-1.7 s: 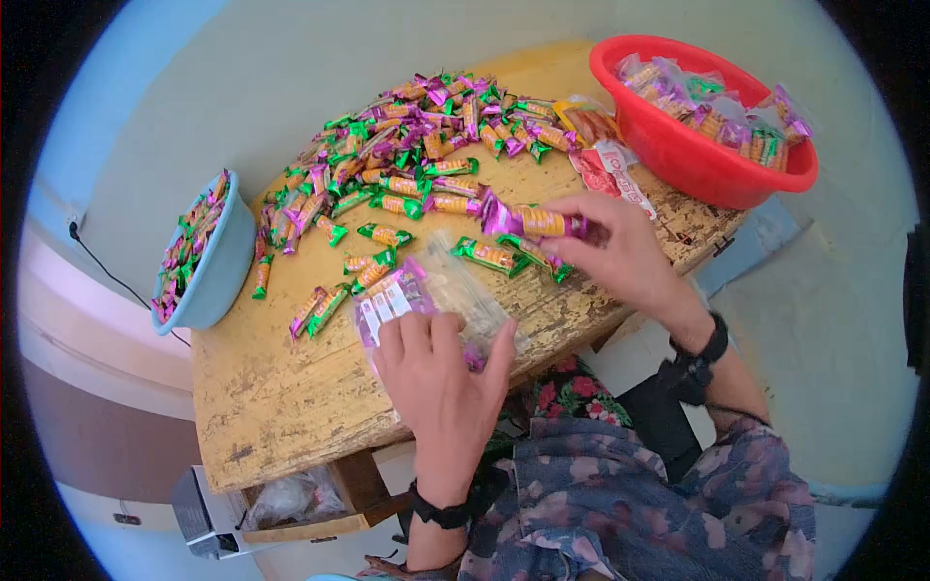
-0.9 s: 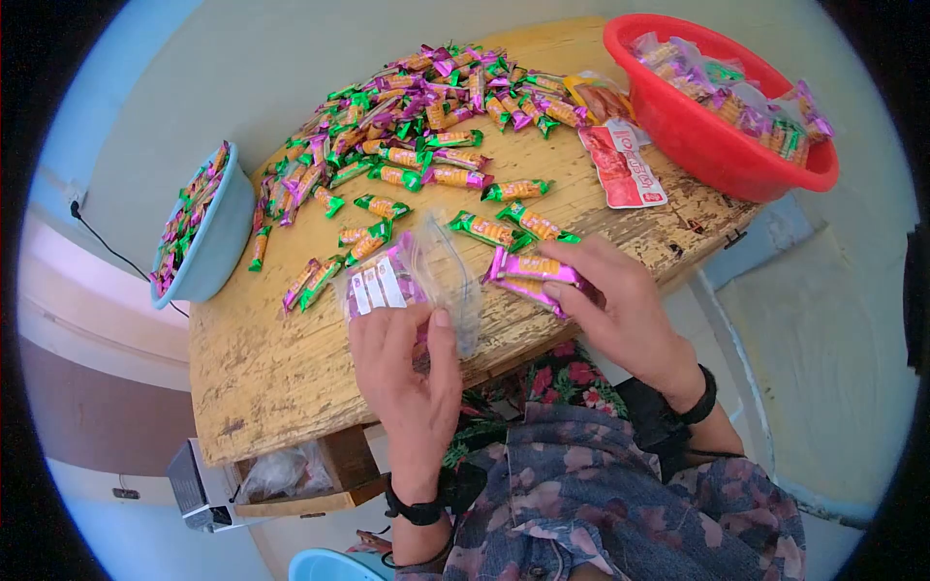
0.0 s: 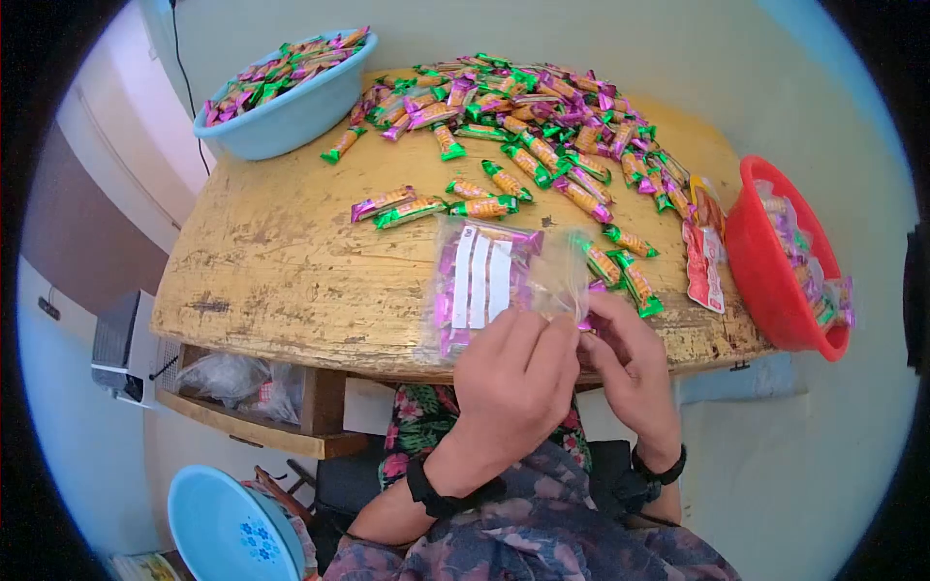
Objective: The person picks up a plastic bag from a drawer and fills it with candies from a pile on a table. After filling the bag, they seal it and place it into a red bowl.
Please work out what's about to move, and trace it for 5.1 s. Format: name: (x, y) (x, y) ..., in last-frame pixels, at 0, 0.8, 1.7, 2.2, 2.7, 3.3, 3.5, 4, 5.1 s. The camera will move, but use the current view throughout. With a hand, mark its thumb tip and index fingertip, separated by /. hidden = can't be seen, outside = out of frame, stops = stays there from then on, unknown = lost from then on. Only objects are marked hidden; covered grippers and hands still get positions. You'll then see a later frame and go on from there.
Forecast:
clear zip bag with white label: (501, 288) (501, 293) (513, 303) (516, 297) (515, 300) (503, 293) (503, 291) (506, 293) hidden
purple-wrapped candy: hidden hidden (598, 296) (617, 316) (545, 313) (510, 295) hidden hidden hidden
purple-wrapped candy: (581, 199) (581, 199) (581, 199) (581, 199) (581, 199) (581, 199) (581, 199) (581, 199) (584, 302)
left hand: (564, 337)/(568, 322) (449, 365)/(443, 296) (465, 366)/(466, 311) (469, 366)/(471, 318) (474, 367)/(475, 320) (473, 361)/(471, 280) (481, 368)/(491, 288) (480, 367)/(492, 296) unknown
right hand: (578, 336)/(578, 304) (550, 347)/(540, 310) (598, 329)/(617, 306) (636, 335)/(640, 316) (582, 319)/(577, 306) (527, 309)/(516, 294) (517, 304)/(503, 286) (604, 205)/(617, 198) (609, 322)/(606, 290)

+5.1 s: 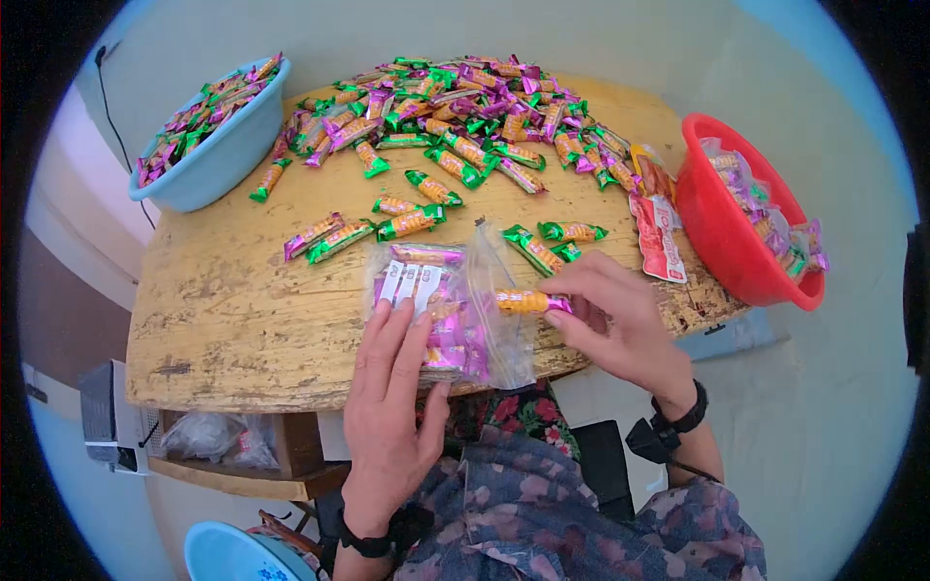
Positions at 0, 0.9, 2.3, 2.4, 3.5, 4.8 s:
purple-wrapped candy: hidden hidden (540, 134) (549, 144) (460, 283) hidden
right hand: (557, 321)/(547, 289) (478, 312)/(454, 291) (548, 144)/(552, 126) (563, 160)/(568, 143) (480, 294)/(484, 281) (539, 191)/(540, 168)

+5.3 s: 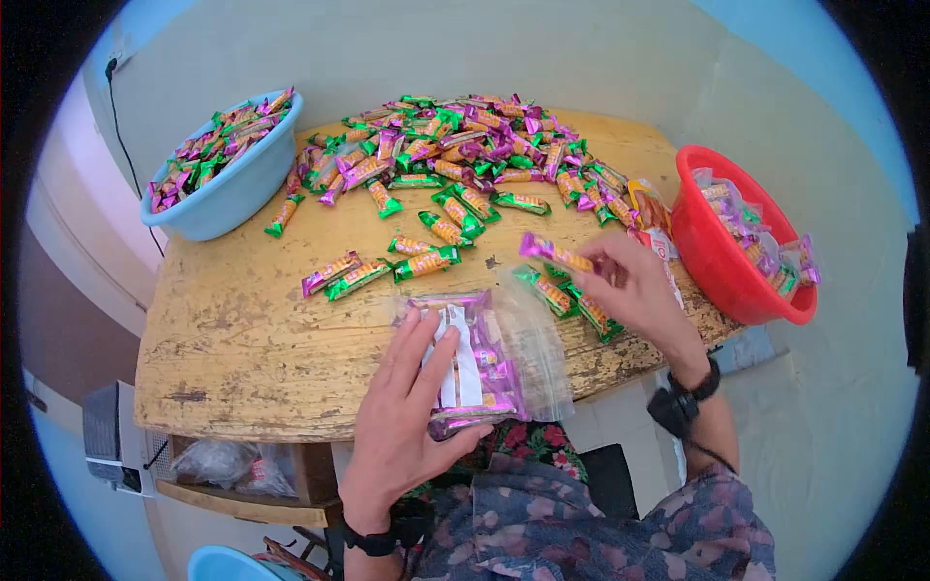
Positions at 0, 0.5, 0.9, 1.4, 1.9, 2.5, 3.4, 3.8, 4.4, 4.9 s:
clear zip bag with white label: (484, 356) (494, 362) (493, 361) (488, 360) (485, 358) (476, 361) (478, 307) (501, 294) (452, 321) (466, 312)
purple-wrapped candy: (557, 254) (540, 324) (514, 308) (493, 306) (464, 306) hidden hidden hidden hidden hidden
left hand: (482, 423)/(457, 331) (482, 427)/(458, 332) (482, 427)/(460, 334) (484, 426)/(456, 331) (479, 426)/(453, 336) (483, 425)/(460, 336) (492, 423)/(431, 333) (495, 419)/(412, 324) (400, 329)/(422, 292) (406, 306)/(420, 272)
right hand: (576, 281)/(583, 262) (567, 342)/(564, 321) (536, 319)/(535, 308) (508, 318)/(510, 303) (487, 309)/(475, 295) (489, 294)/(479, 278) (497, 261)/(475, 173) (504, 234)/(476, 186) (554, 245)/(559, 189) (528, 287)/(512, 269)

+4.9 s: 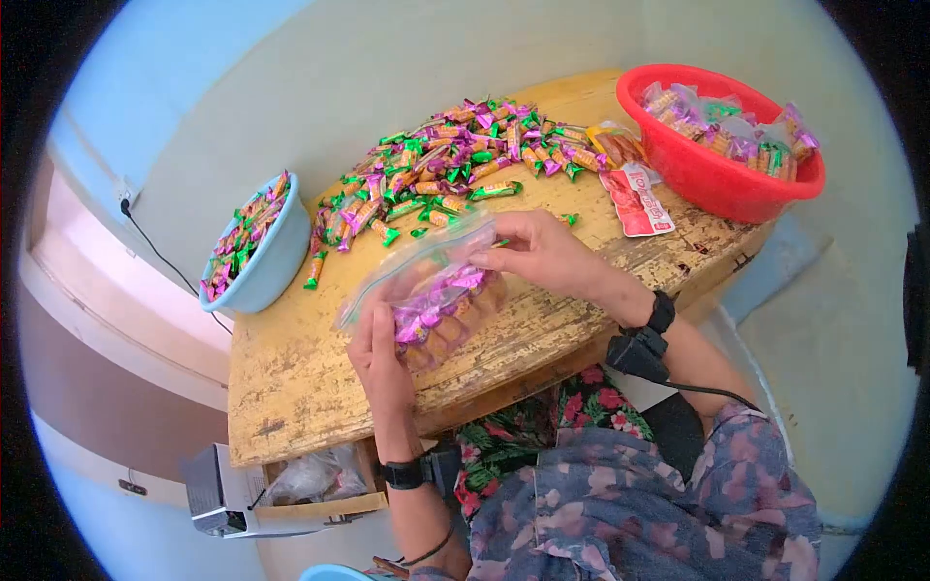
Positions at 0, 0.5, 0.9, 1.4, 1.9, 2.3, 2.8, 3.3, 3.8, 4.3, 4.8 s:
clear zip bag with white label: (432, 295) (436, 289) (425, 280) (425, 288) (418, 299) (418, 294) (421, 298) (420, 297) (415, 296) (440, 279) (442, 270)
left hand: (380, 302)/(395, 276) (369, 307)/(380, 289) (339, 298)/(353, 280) (346, 301)/(359, 284) (351, 306)/(358, 289) (350, 305)/(368, 289) (348, 312)/(364, 295) (353, 306)/(351, 283) (383, 274)/(362, 238) (419, 236)/(409, 230) (409, 258)/(393, 247)
right hand: (471, 259)/(460, 250) (467, 244)/(456, 236) (459, 223)/(446, 222) (457, 215)/(450, 221) (453, 231)/(448, 232) (452, 226)/(446, 229) (455, 239)/(447, 236) (460, 224)/(450, 223) (437, 226)/(437, 223) (437, 235)/(424, 218) (441, 223)/(441, 225)

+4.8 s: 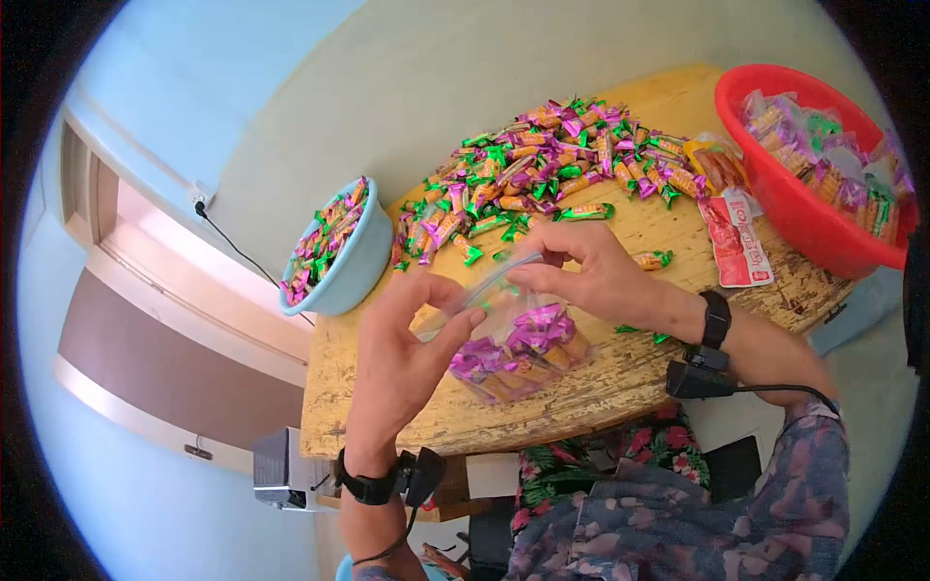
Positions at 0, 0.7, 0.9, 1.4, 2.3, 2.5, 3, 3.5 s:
left hand: (477, 317)/(460, 302) (488, 322)/(481, 299) (506, 308)/(500, 285) (423, 356)/(426, 348) (428, 354)/(437, 337) (427, 353)/(437, 338) (443, 353)/(420, 320) (473, 361)/(439, 305)
right hand: (513, 279)/(515, 278) (517, 278)/(514, 278) (516, 283)/(514, 280) (520, 272)/(521, 271) (513, 300)/(519, 290) (524, 288)/(524, 279) (541, 297)/(568, 293) (554, 317)/(574, 307)

